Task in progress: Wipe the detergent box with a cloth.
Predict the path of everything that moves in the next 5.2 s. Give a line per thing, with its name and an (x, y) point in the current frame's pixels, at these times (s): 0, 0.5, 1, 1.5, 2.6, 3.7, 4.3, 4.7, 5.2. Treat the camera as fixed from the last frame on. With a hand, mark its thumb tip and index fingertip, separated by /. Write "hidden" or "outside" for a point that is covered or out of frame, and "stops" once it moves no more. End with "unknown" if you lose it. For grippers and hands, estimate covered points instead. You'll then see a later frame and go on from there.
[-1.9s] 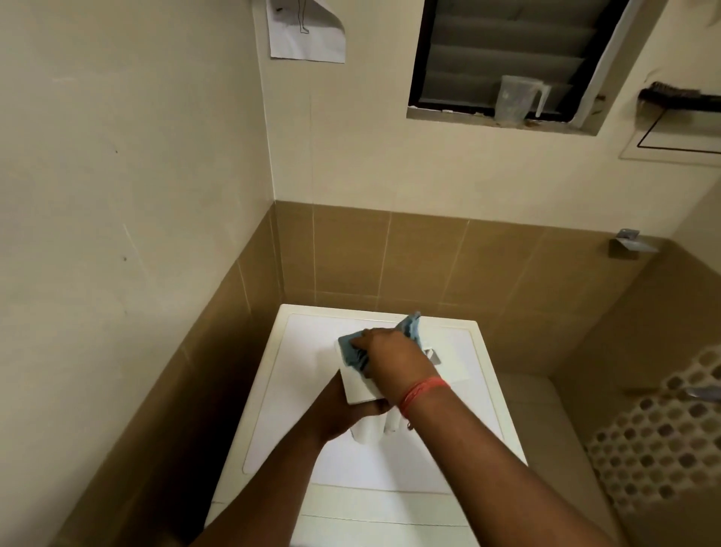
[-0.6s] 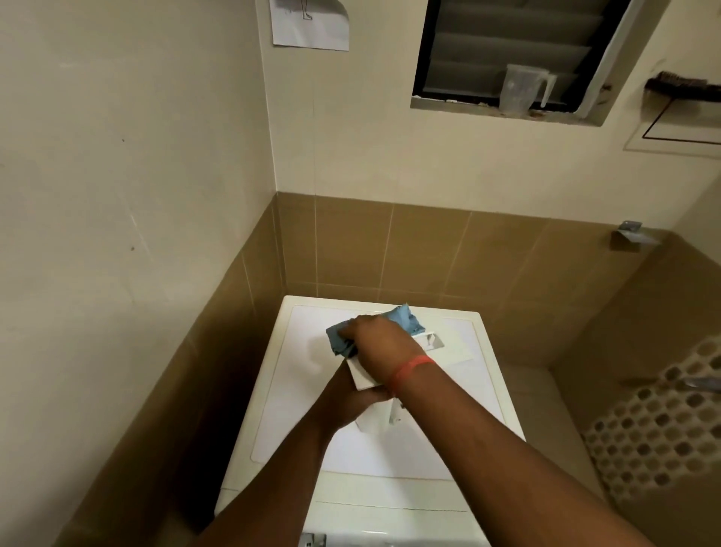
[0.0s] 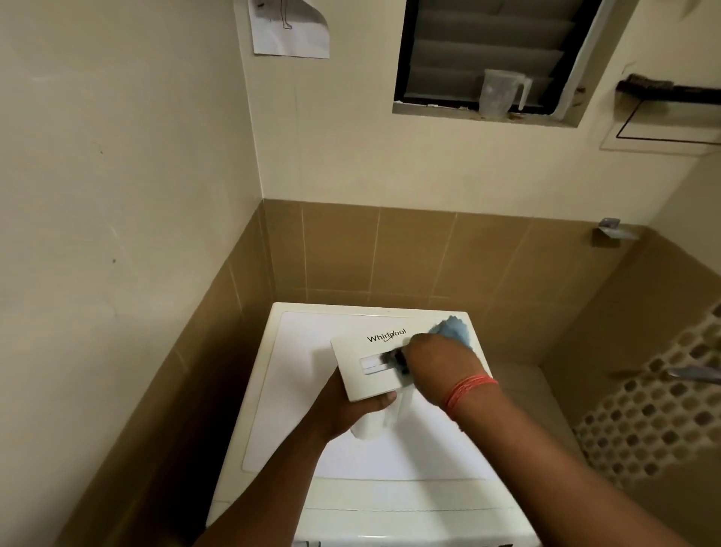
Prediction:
white plastic detergent drawer: (386, 378) (396, 384) (403, 409) (384, 440) stops
blue cloth: (434, 342) (443, 358) (441, 414) (459, 465) (434, 371) (401, 478) (390, 475) (408, 470) (396, 472)
left hand: (395, 396)/(383, 357) (396, 414)/(391, 366) (413, 446)/(397, 403) (416, 506)/(414, 451) (330, 454)/(303, 415) (331, 463)/(321, 428) (344, 462)/(328, 432) stops
right hand: (420, 369)/(415, 358) (425, 384)/(419, 381) (469, 427)/(434, 402) (466, 446)/(445, 432) (445, 376)/(436, 370) (411, 530)/(387, 474) (395, 520)/(376, 475) (409, 521)/(397, 469) (396, 524)/(382, 468)

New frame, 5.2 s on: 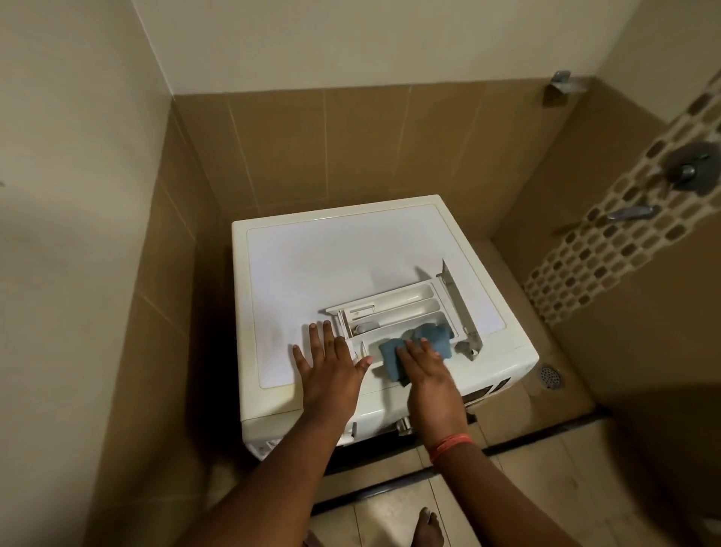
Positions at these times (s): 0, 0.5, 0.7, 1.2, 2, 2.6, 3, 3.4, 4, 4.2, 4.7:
white plastic detergent drawer: (400, 320) (400, 320) (411, 319) (412, 318) (405, 320) (406, 318) (406, 316) (409, 307) (410, 307) (413, 308) (418, 306)
blue cloth: (415, 348) (436, 337) (447, 336) (402, 356) (410, 348) (369, 345) (370, 351) (401, 323) (417, 324) (429, 316) (434, 317)
left hand: (369, 355)/(335, 336) (365, 342)/(341, 320) (381, 327)/(379, 293) (376, 327)/(376, 294) (378, 327)/(367, 298) (371, 328)/(371, 296) (373, 330)/(363, 297) (373, 326)/(361, 292) (399, 367)/(363, 299) stops
right hand: (423, 388)/(402, 349) (453, 379)/(430, 338) (461, 376)/(442, 337) (425, 409)/(396, 361) (419, 387)/(395, 351) (374, 364)/(359, 349) (368, 377)/(353, 365) (425, 325)/(399, 316) (422, 345)/(396, 351) (428, 340)/(404, 338) (426, 354)/(404, 346)

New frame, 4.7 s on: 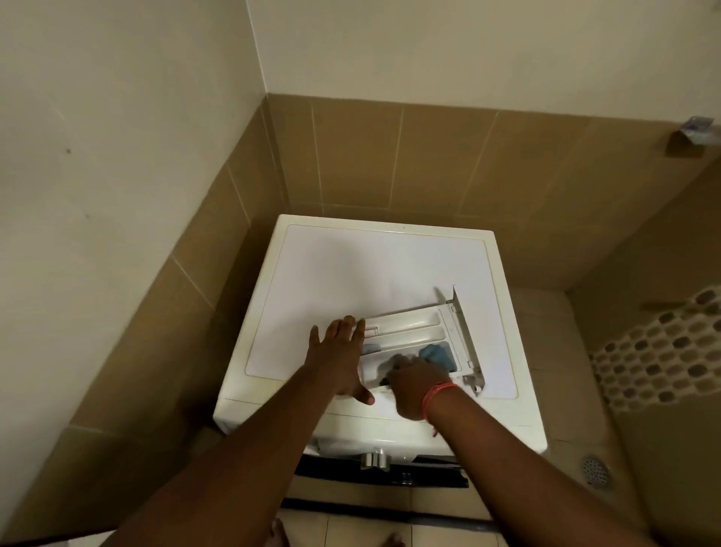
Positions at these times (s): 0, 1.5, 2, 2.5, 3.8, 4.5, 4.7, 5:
white plastic detergent drawer: (408, 345) (398, 349) (407, 343) (410, 344) (399, 340) stops
blue cloth: (428, 361) (417, 360) (436, 354) (371, 365) (395, 334) (347, 359) (369, 354) (372, 352)
left hand: (375, 400)/(361, 318) (368, 403)/(359, 320) (374, 400)/(360, 318) (376, 399)/(366, 316) (371, 398)/(349, 315) (360, 387)/(340, 313) (368, 395)/(341, 314) (370, 395)/(346, 316)
right hand: (406, 398)/(389, 381) (425, 359)/(417, 359) (416, 350)/(427, 344) (376, 361)/(372, 361) (385, 332)/(386, 321) (341, 376)/(332, 363) (374, 361)/(365, 347) (370, 367)/(376, 348)

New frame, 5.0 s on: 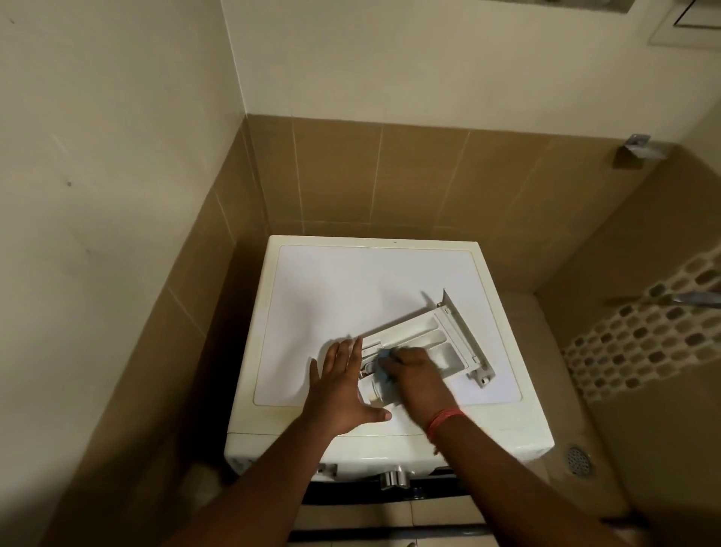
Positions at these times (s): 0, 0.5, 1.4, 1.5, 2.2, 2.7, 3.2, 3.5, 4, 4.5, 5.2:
white plastic detergent drawer: (410, 354) (412, 358) (420, 347) (421, 349) (426, 355) (414, 359) (425, 356) (423, 356) (425, 356) (416, 358) (427, 362)
blue cloth: (385, 369) (455, 325) (440, 335) (438, 335) (459, 404) (428, 315) (431, 308) (432, 304) (401, 328) (354, 336) (389, 343)
left hand: (391, 412)/(357, 335) (392, 416)/(364, 336) (426, 402)/(402, 322) (426, 402)/(402, 322) (427, 405)/(406, 325) (414, 406)/(380, 335) (415, 408)/(380, 333) (415, 407)/(376, 331) (417, 406)/(376, 330) (340, 355)/(345, 352) (345, 351)/(352, 351)
right hand: (385, 384)/(387, 364) (461, 318)/(459, 325) (448, 333)/(451, 316) (452, 349)/(453, 327) (460, 393)/(464, 378) (435, 319)/(438, 305) (387, 338)/(382, 335) (441, 314)/(438, 291) (410, 330)/(403, 318) (362, 354)/(352, 340) (403, 360)/(392, 343)

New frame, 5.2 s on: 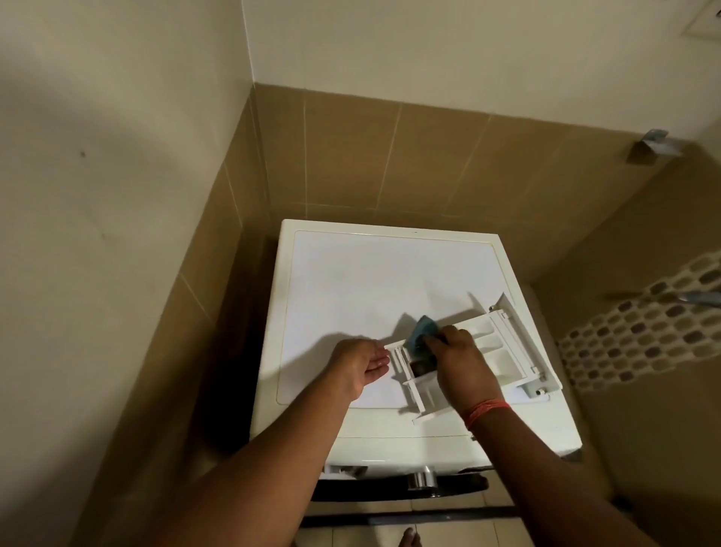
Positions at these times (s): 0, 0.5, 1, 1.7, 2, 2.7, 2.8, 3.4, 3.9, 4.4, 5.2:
white plastic detergent drawer: (464, 363) (484, 359) (488, 360) (457, 362) (457, 359) (448, 361) stops
blue cloth: (424, 342) (427, 345) (425, 357) (478, 334) (443, 342) (438, 344) (453, 337) (456, 352) (439, 362) (477, 342) (429, 386)
left hand: (375, 348)/(383, 349) (399, 350)/(404, 349) (419, 349)/(418, 352) (393, 347)/(398, 347) (407, 362)/(395, 348) (397, 362)/(383, 345) (399, 361)/(387, 345) (391, 360)/(377, 343) (387, 362)/(375, 342) (387, 358)/(373, 342) (391, 357)/(375, 343)
right hand: (439, 361)/(427, 342) (452, 372)/(434, 356) (446, 377)/(429, 363) (497, 352)/(481, 330) (450, 372)/(433, 359) (459, 351)/(432, 339) (469, 341)/(444, 336) (486, 367)/(463, 351) (456, 365)/(436, 362) (496, 350)/(474, 333) (428, 402)/(409, 402)

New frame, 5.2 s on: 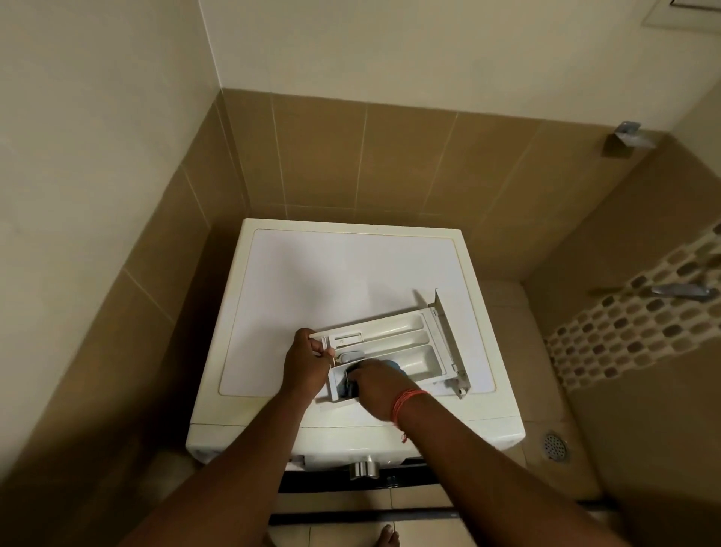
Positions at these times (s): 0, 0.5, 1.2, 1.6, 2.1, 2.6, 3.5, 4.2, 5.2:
white plastic detergent drawer: (386, 354) (389, 358) (387, 355) (389, 352) (380, 354) (393, 357) (395, 332) (391, 325) (388, 322)
blue cloth: (365, 376) (406, 328) (414, 369) (336, 377) (329, 346) (468, 345) (472, 356) (360, 320) (392, 315)
left hand: (331, 348)/(318, 335) (329, 351)/(319, 336) (329, 351)/(317, 339) (319, 333)/(324, 336) (284, 319)/(324, 334) (311, 331)/(323, 341) (315, 331)/(323, 323) (313, 325)/(327, 325) (312, 320)/(326, 330)
right hand: (361, 392)/(346, 392) (421, 328)/(413, 326) (417, 392)/(407, 370) (339, 409)/(328, 391) (323, 355)/(317, 342) (482, 324)/(471, 335) (482, 336)/(466, 335) (352, 355)/(337, 341) (397, 356)/(376, 338)

